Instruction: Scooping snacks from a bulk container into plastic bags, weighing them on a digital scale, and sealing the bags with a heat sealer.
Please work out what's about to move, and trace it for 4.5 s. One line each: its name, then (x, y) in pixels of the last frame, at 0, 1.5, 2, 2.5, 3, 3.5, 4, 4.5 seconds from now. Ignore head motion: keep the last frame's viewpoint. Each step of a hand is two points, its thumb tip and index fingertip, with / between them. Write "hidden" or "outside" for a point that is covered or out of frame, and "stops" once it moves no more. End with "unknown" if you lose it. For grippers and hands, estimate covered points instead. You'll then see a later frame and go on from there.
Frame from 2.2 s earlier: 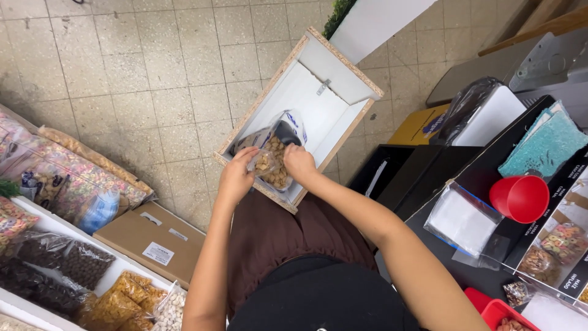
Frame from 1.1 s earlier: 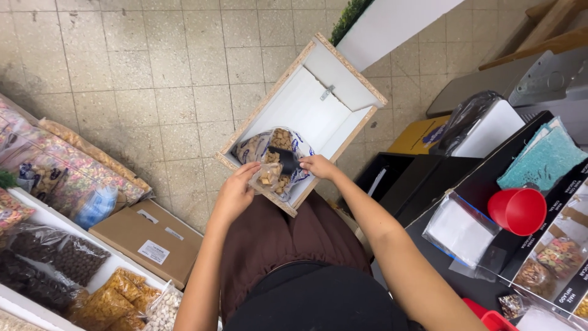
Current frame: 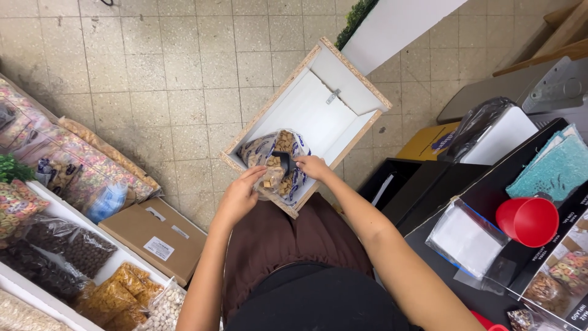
black plastic scoop: (283, 162) (323, 165) (314, 174) (311, 174) (324, 164) (299, 154) (282, 159) (286, 162)
small clear snack bag: (270, 177) (284, 171) (284, 180) (285, 178) (274, 179) stops
left hand: (251, 194)/(267, 173) (279, 179)/(286, 155) (277, 185)/(289, 158) (282, 187)/(290, 159) (258, 182)/(279, 166) (257, 184)/(280, 180) (262, 192)/(280, 190) (265, 197)/(283, 197)
right hand: (294, 160)/(290, 159) (351, 169)/(344, 165) (340, 176)/(335, 175) (331, 179)/(333, 177) (346, 176)/(347, 173) (308, 165)/(312, 163) (290, 169)/(294, 169) (298, 165)/(298, 162)

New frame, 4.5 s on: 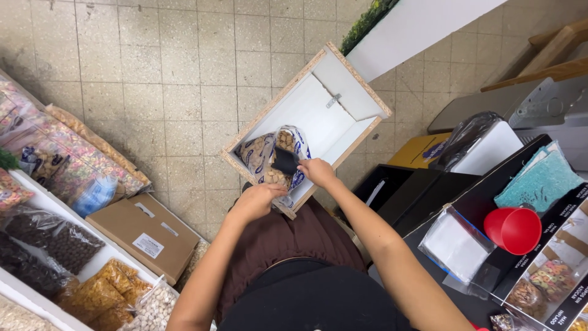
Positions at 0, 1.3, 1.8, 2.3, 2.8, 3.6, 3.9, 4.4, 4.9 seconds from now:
black plastic scoop: (286, 162) (288, 157) (305, 150) (320, 168) (312, 171) (302, 160) (294, 159) (290, 181) (282, 163)
small clear snack bag: (276, 179) (278, 180) (282, 182) (287, 173) (287, 175) (272, 177) (273, 177) (272, 178) (288, 174)
left hand: (268, 196)/(286, 196) (268, 194)/(286, 191) (267, 193)/(288, 186) (280, 180)/(291, 157) (281, 187)/(293, 159) (264, 181)/(275, 159) (262, 182)/(278, 163) (264, 181)/(280, 164) (285, 176)/(297, 166)
right hand: (298, 165)/(298, 162) (307, 155)/(302, 153) (331, 148)/(325, 147) (350, 171)/(343, 168) (335, 173)/(333, 174) (316, 174)/(319, 170) (294, 176)/(296, 168) (290, 196)/(298, 186) (293, 181)/(295, 171)

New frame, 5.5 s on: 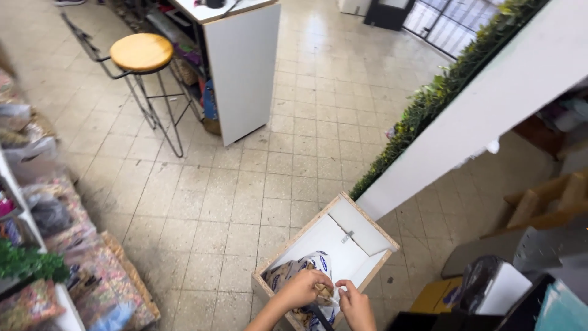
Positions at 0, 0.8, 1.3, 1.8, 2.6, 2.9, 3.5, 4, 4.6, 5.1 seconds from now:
small clear snack bag: (325, 294) outside outside outside outside outside outside outside outside outside
left hand: (313, 291)/(333, 290) (340, 330)/(338, 324) outside outside outside outside outside outside outside outside
right hand: (341, 291)/(336, 290) outside outside outside outside outside outside outside outside outside

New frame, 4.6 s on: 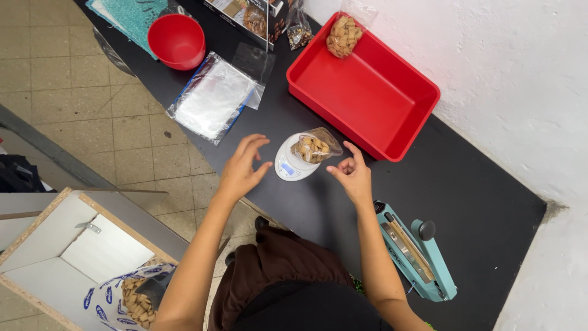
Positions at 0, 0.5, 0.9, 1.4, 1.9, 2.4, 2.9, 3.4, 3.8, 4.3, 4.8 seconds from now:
black plastic scoop: (155, 288) (155, 288) (155, 288) (151, 293) (140, 287) (155, 303) (157, 304) (151, 300) (150, 288) (154, 279) (174, 241)
blue-printed bulk snack bag: (133, 298) (133, 298) (133, 298) (135, 301) (151, 292) (147, 292) (146, 293) (145, 291) (144, 296) (145, 294) (138, 279)
left hand: (270, 165)/(269, 143) (184, 217)/(175, 202) outside outside outside outside outside outside outside outside (108, 303)/(91, 296)
right hand: (328, 168)/(345, 142) (350, 165)/(356, 152) (194, 245)/(189, 245) (162, 295)/(148, 284) (149, 296)/(139, 291) (152, 306)/(150, 302) (153, 304)/(151, 302) (150, 297)/(145, 296) (157, 288)/(149, 286) (167, 279)/(160, 276) (198, 261)/(193, 244)

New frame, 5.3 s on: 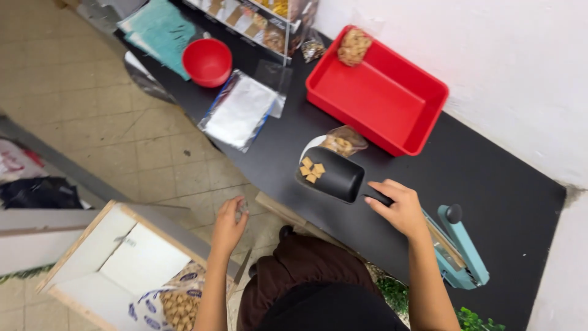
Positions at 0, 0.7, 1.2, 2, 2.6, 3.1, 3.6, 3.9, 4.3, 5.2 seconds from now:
black plastic scoop: (334, 175) (383, 151) (377, 149) (388, 153) (425, 154) (427, 150) (400, 156) (390, 155) (369, 164) (366, 162)
small clear snack bag: (342, 143) (336, 146) (337, 146) (338, 141) (341, 135) (341, 135) (345, 140) (363, 84) (373, 41) (380, 38)
left hand: (247, 213)/(243, 198) (336, 161)/(335, 120) (336, 160)/(336, 118) (327, 159)/(327, 114) (279, 149)/(268, 115) (322, 152)/(327, 129) (334, 135)/(337, 136) (358, 70)/(357, 72) (370, 31)/(366, 36) (384, 24)/(380, 29)
right hand: (369, 200)/(367, 186) (410, 181)/(413, 169) (403, 175)/(409, 163) (418, 183)/(424, 169) (452, 192)/(460, 183) (449, 188)/(458, 179) (411, 188)/(419, 184) (398, 187)/(404, 183) (378, 192)/(384, 187) (376, 132)/(383, 122)

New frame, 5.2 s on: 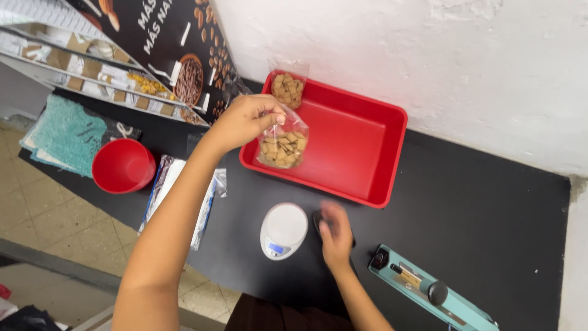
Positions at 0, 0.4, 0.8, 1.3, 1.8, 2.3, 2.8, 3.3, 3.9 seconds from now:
small clear snack bag: (282, 143) (276, 179) (274, 213) (263, 193) (241, 150) (244, 135) (281, 101) (281, 91) (277, 96)
small clear snack bag: (288, 88) (288, 88) (288, 88) (288, 88) (288, 88) (287, 88) (351, 146) (360, 173) (307, 190)
left hand: (284, 117)/(282, 124) (269, 139)/(270, 147) (256, 181)/(259, 185) (268, 184)/(269, 177) (245, 143)/(247, 140) (251, 120)/(254, 119) (287, 88)/(288, 87) (277, 77)/(279, 70) (307, 232)/(296, 174)
right hand: (322, 222)/(329, 204) (302, 203)/(306, 192) (305, 226)/(299, 215) (306, 200)/(307, 191) (296, 88)/(311, 78) (302, 76)/(300, 77) (372, 134)/(369, 140) (392, 168)/(387, 174) (342, 182)/(340, 181)

